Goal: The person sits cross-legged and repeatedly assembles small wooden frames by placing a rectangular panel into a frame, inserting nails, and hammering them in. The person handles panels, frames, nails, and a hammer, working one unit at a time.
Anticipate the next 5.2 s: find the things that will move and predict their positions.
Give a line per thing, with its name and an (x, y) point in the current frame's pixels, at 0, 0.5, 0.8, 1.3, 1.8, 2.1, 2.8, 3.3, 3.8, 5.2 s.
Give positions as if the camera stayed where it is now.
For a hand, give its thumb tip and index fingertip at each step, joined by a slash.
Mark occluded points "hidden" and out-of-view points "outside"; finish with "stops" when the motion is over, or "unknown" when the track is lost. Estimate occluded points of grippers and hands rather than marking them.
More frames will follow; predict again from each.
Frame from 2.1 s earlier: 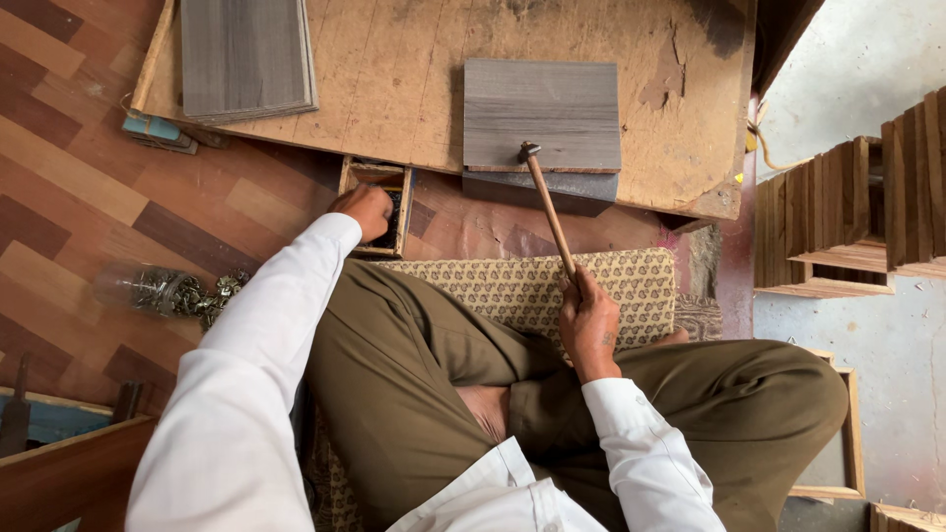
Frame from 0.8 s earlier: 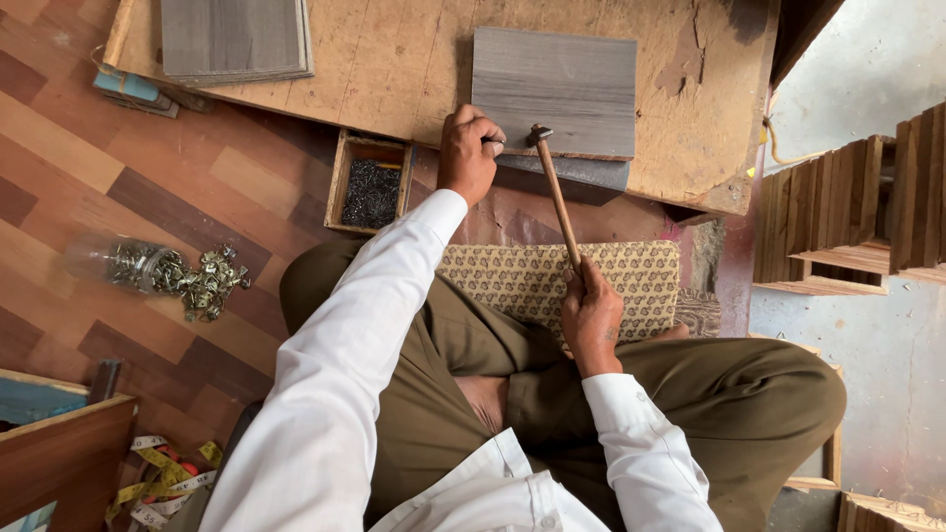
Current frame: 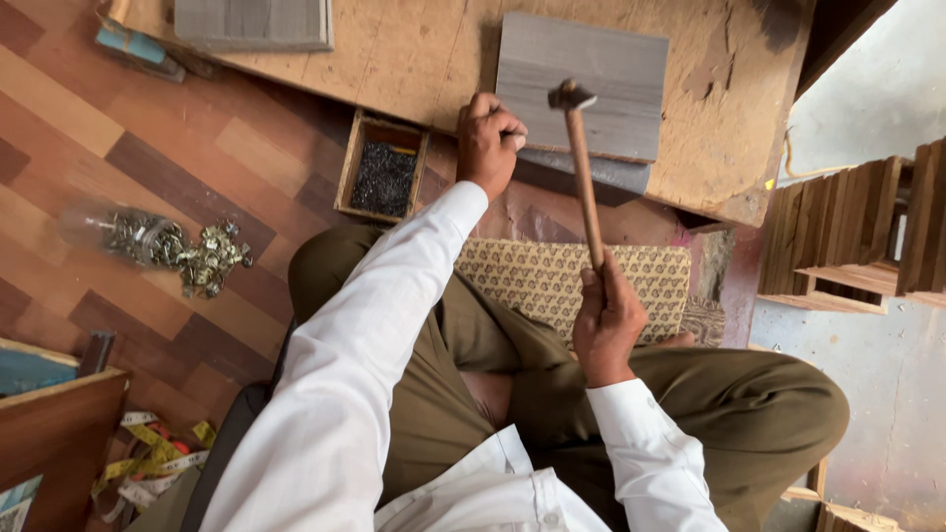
wooden-handled hammer: (584, 177) (562, 199) (581, 184) (577, 176) (544, 198) (664, 209) (653, 299) stops
grey wood-grain panel in frame: (581, 86) (581, 86) (581, 86) (581, 86) (581, 86) (578, 83) (593, 140) (593, 117) (586, 113) (568, 96)
left hand: (521, 139)/(520, 135) (504, 129)/(489, 106) (506, 130)/(493, 117) (506, 132)/(492, 119) (505, 127)/(494, 113) (505, 129)/(492, 116) (531, 197)/(530, 183) (482, 93)/(475, 75) (498, 106)/(492, 109) (377, 186)/(393, 181)
right hand: (587, 273)/(599, 254) (580, 274)/(592, 259) (586, 270)/(599, 250) (590, 268)/(600, 250) (576, 270)/(585, 256) (638, 272)/(626, 264) (579, 226)/(583, 209) (633, 207)/(646, 196) (620, 206)/(630, 197) (630, 165)/(640, 155)

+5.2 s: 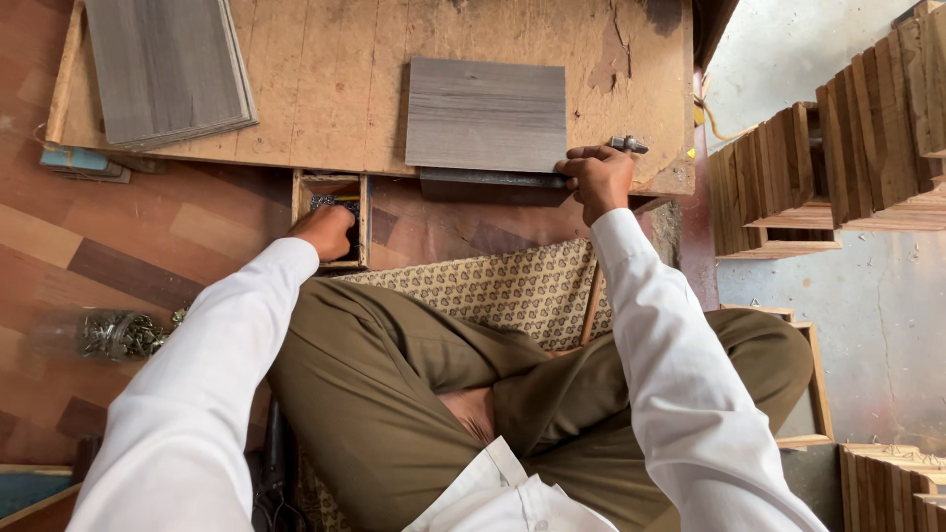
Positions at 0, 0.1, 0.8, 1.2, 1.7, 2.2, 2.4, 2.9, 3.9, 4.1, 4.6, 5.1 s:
wooden-handled hammer: (599, 273) (599, 273) (599, 273) (599, 273) (599, 273) (617, 210) (615, 211) (581, 212) (617, 194) (588, 204) (572, 217) (530, 214)
left hand: (336, 236)/(351, 228) (337, 235)/(348, 231) (341, 223)/(342, 228) (372, 168)/(379, 163) (529, 156)/(533, 156) (531, 160)/(533, 160) (537, 165)/(538, 163) (538, 164)/(541, 165) (522, 159)/(528, 148) (522, 159)/(530, 147) (524, 158)/(534, 145) (428, 165)/(432, 161)
right hand: (565, 164)/(571, 153) (564, 164)/(570, 153) (560, 159)/(568, 152) (559, 161)/(566, 155) (557, 162)/(565, 156) (588, 264)/(617, 246) (592, 261)/(583, 256) (586, 298)/(599, 276) (605, 295)/(619, 273) (597, 298)/(609, 277) (591, 295)/(598, 273) (545, 285)/(553, 271)

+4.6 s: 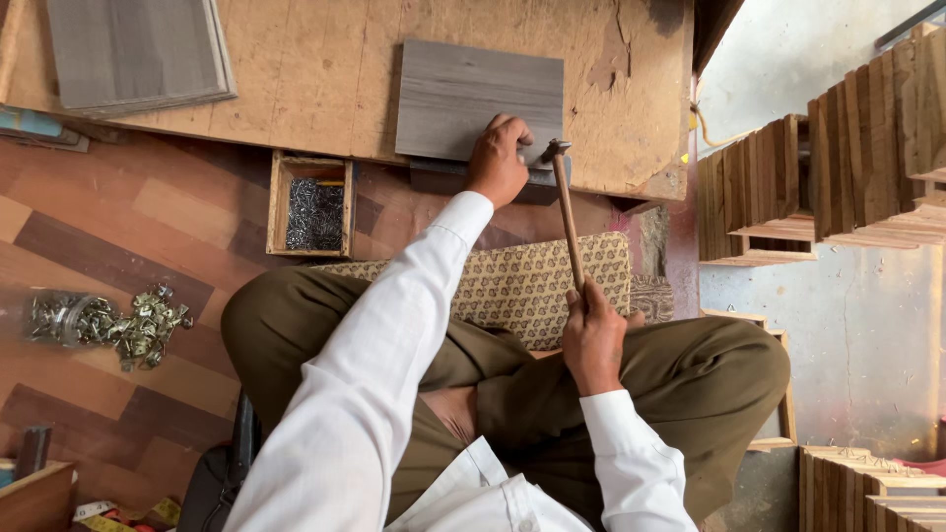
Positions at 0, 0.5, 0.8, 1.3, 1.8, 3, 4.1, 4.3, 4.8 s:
wooden-handled hammer: (568, 219) (520, 209) (513, 206) (514, 206) (510, 204) (513, 206) (506, 204) (539, 177) (508, 199)
left hand: (516, 152)/(527, 139) (416, 153)/(421, 149) (425, 165)/(419, 153) (322, 219)/(331, 213) (326, 206)/(326, 208) (455, 153)/(454, 150) (461, 151)/(461, 151) (436, 153)/(452, 134) (435, 152)/(449, 127)
right hand: (577, 296)/(585, 274) (531, 283)/(540, 269) (528, 278)/(535, 263) (526, 278)/(534, 261) (522, 278)/(530, 262) (523, 281)/(531, 263) (536, 282)/(543, 261) (551, 276)/(560, 251) (539, 275)/(545, 257)

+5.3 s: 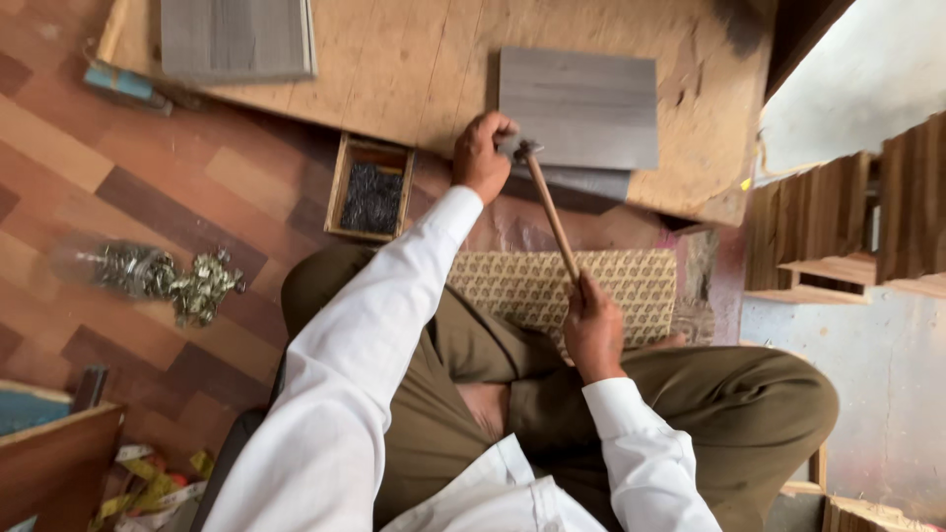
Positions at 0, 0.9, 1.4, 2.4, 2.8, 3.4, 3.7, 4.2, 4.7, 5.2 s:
wooden-handled hammer: (550, 213) (658, 229) (674, 224) (662, 238) stops
grey wood-grain panel in frame: (578, 108) (570, 108) (524, 94) (518, 99) (518, 99) (518, 99) (518, 99) (528, 126) (531, 130) (537, 131)
small metal triangle hanger: hidden hidden hidden hidden hidden (510, 243) (524, 240) (544, 237) (546, 212) (544, 213)
left hand: (493, 149)/(511, 127) (511, 112)/(515, 112) (559, 168)/(561, 173) (242, 259)/(234, 257) (233, 266)/(225, 261) (521, 240)/(513, 229) (512, 180)/(508, 183) (526, 206)/(528, 199) (532, 210)/(534, 209) (534, 212)/(537, 213)
right hand: (578, 281)/(589, 264) (642, 273)/(621, 266) (655, 264)/(669, 253) (586, 272)/(588, 264) (583, 273)/(586, 264) (530, 235)/(526, 230) (568, 249)/(564, 251) (564, 222)/(559, 222) (556, 214)/(550, 216) (560, 214)/(553, 215)

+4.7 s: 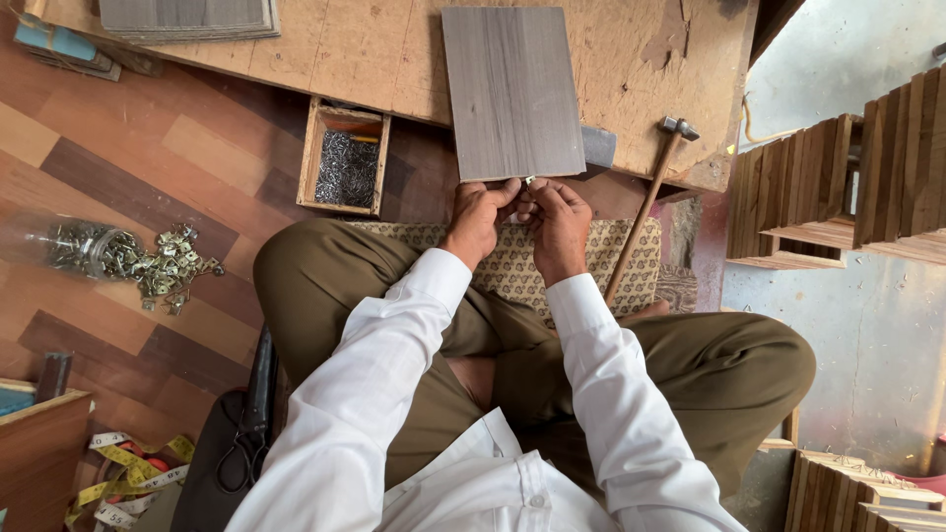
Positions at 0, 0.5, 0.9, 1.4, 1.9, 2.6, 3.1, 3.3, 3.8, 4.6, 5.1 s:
wooden-handled hammer: (649, 202) (649, 202) (649, 202) (649, 202) (649, 202) (639, 200) (636, 197) (637, 195) (614, 207) stops
grey wood-grain panel in frame: (513, 93) (519, 94) (520, 94) (522, 95) (522, 94) (538, 57) stops
small metal triangle hanger: (529, 180) (527, 182) (528, 183) (532, 180) (525, 182) (536, 141) stops
left hand: (515, 179)/(517, 178) (518, 182)/(520, 183) (515, 182)/(519, 177) (503, 180)/(521, 186) (504, 181)/(518, 187) (482, 125)/(468, 119) (424, 99)/(422, 107) (348, 163)/(352, 162) (346, 176)/(346, 180) (404, 121)/(407, 114) (499, 103)/(493, 101)
right hand: (540, 183)/(534, 185) (544, 183)/(536, 185) (544, 180)/(536, 180) (536, 181)/(527, 184) (536, 179)/(527, 182) (602, 251)/(624, 238) (592, 247)/(609, 232) (592, 245)/(612, 229) (578, 258)/(591, 240) (591, 232)/(611, 219) (539, 148)/(537, 148)

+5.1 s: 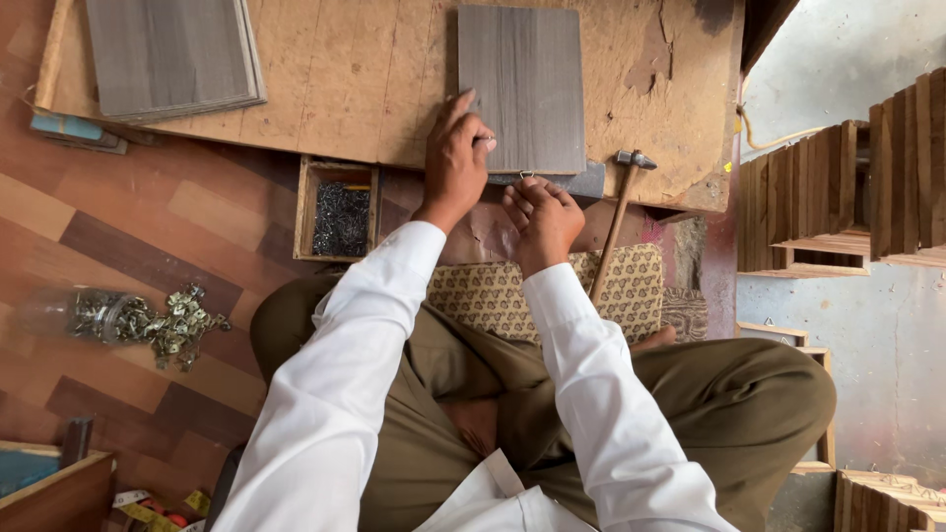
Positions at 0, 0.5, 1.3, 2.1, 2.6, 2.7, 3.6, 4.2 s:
wooden-handled hammer: (613, 231) (613, 231) (613, 231) (606, 240) (607, 235) (607, 236) (571, 221) (585, 210)
left hand: (488, 138)/(481, 138) (487, 143)/(483, 139) (488, 140)/(487, 138) (502, 156)/(505, 146) (515, 155)/(516, 156) (511, 156)/(515, 157) (523, 162)/(522, 165) (500, 151)/(506, 150)
right hand: (532, 180)/(530, 179) (536, 180)/(538, 177) (535, 176)/(537, 177) (583, 291)/(601, 268) (585, 284)/(596, 268) (585, 284)/(589, 271) (585, 303)/(595, 286) (596, 295)/(608, 269)

